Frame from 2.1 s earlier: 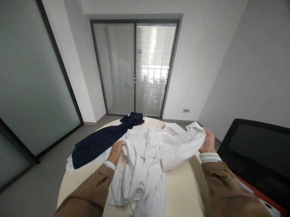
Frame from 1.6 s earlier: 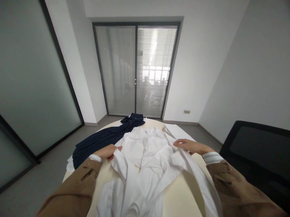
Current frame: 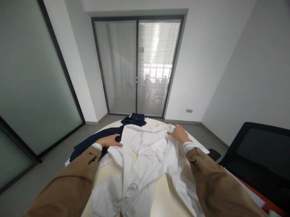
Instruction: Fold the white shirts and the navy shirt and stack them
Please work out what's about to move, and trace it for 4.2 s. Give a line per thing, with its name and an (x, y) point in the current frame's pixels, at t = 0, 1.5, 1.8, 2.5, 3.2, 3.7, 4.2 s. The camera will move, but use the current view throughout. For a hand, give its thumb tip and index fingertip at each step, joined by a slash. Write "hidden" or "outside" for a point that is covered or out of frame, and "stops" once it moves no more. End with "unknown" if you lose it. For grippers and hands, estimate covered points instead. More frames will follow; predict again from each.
white long-sleeved shirt: (144, 163) (152, 172) (148, 175) (144, 176) (144, 167) (144, 159) (143, 153)
left hand: (121, 146)/(120, 137) (129, 148)/(131, 148) (114, 136)/(115, 136) unknown
right hand: (169, 133)/(174, 127) (181, 162)/(182, 166) (183, 165)/(189, 168) (185, 187)/(177, 176) (170, 130)/(171, 125) (164, 127)/(168, 128) (166, 122)/(167, 116)

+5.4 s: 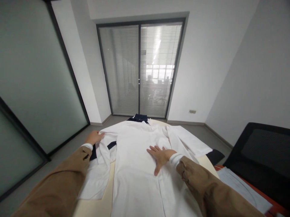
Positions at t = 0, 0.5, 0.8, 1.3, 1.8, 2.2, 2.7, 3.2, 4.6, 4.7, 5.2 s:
left hand: (105, 133)/(101, 134) (102, 139)/(98, 142) (103, 145)/(98, 146) (114, 124)/(112, 124) (122, 135)/(123, 132) (119, 144)/(122, 139) (116, 141)/(118, 142) (117, 142)/(119, 141) stops
right hand: (158, 178)/(147, 149) (159, 179)/(146, 150) (159, 179)/(147, 149) (159, 179)/(147, 149) (147, 155)/(149, 153) (145, 144)/(144, 143) (152, 159)/(147, 155) (157, 143)/(152, 145) unknown

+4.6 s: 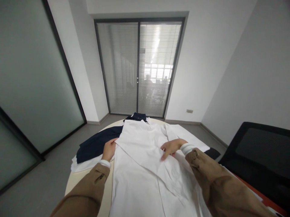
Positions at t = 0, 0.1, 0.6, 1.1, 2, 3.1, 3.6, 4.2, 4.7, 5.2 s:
white long-sleeved shirt: (146, 166) (146, 165) (144, 161) (142, 160) (145, 165) (151, 174) (150, 173) (149, 172) (151, 176) (152, 175)
left hand: (116, 141)/(119, 139) (116, 141)/(119, 139) (116, 141)/(119, 138) (116, 140)/(119, 139) (116, 140)/(116, 137) (139, 176)/(143, 159) (158, 184)/(169, 180) (166, 205)/(172, 188) (173, 182)/(171, 166) (180, 163)/(178, 160)

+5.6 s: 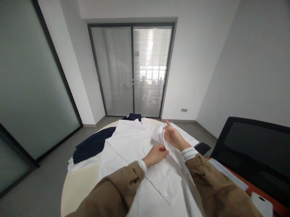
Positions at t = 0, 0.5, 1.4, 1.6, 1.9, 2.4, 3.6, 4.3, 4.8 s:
white long-sleeved shirt: (143, 166) (145, 167) (143, 167) (144, 166) (141, 161) (138, 155) (138, 152) (141, 161) (139, 164)
left hand: (169, 152)/(166, 152) (153, 132)/(152, 136) (137, 165)/(137, 163) (129, 174)/(130, 170) (129, 168)/(124, 166) (124, 170)/(119, 165) (121, 160)/(118, 160) (118, 170)/(113, 164) (104, 186)/(111, 171)
right hand: (165, 129)/(164, 119) (167, 133)/(168, 123) (177, 149)/(173, 150) (172, 136)/(171, 137) (164, 130)/(166, 130) (160, 125)/(161, 126) unknown

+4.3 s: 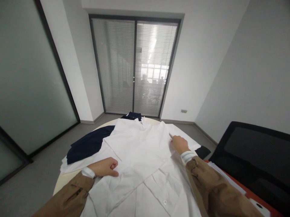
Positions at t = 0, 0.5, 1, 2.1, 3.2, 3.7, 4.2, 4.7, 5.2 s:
white long-sleeved shirt: (141, 166) (140, 170) (141, 172) (142, 176) (142, 174) (140, 171) (139, 167) stops
left hand: (116, 176)/(111, 169) (101, 195)/(109, 176) (116, 174)/(115, 167) (122, 156)/(122, 152) (129, 183)/(130, 182) (131, 179)/(129, 181) (131, 174)/(128, 178) (111, 140)/(106, 140) (113, 139)/(112, 134)
right hand: (174, 141)/(174, 142) (156, 150)/(156, 143) (172, 159)/(181, 163) (203, 205)/(195, 188) unknown

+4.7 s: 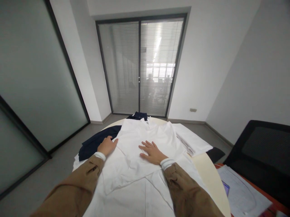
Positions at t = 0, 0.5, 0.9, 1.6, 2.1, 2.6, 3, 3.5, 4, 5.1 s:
white long-sleeved shirt: (144, 166) (145, 166) (144, 169) (146, 168) (143, 167) (147, 169) (149, 172) (152, 174) (152, 173) (148, 161)
left hand: (118, 140)/(113, 140) (120, 138)/(118, 134) (115, 144)/(117, 135) (132, 149)/(137, 138) (119, 163)/(120, 159) (141, 168)/(140, 158) (135, 189)/(140, 174) (138, 203)/(144, 204) (149, 204)/(151, 202) (144, 165)/(144, 153)
right hand: (141, 154)/(140, 145) (140, 163)/(138, 149) (131, 162)/(132, 147) (135, 133)/(133, 135) (135, 133)/(134, 136) (137, 140)/(145, 131) (141, 145)/(144, 130) (144, 147)/(145, 138) (145, 147)/(143, 141) (138, 127)/(138, 127)

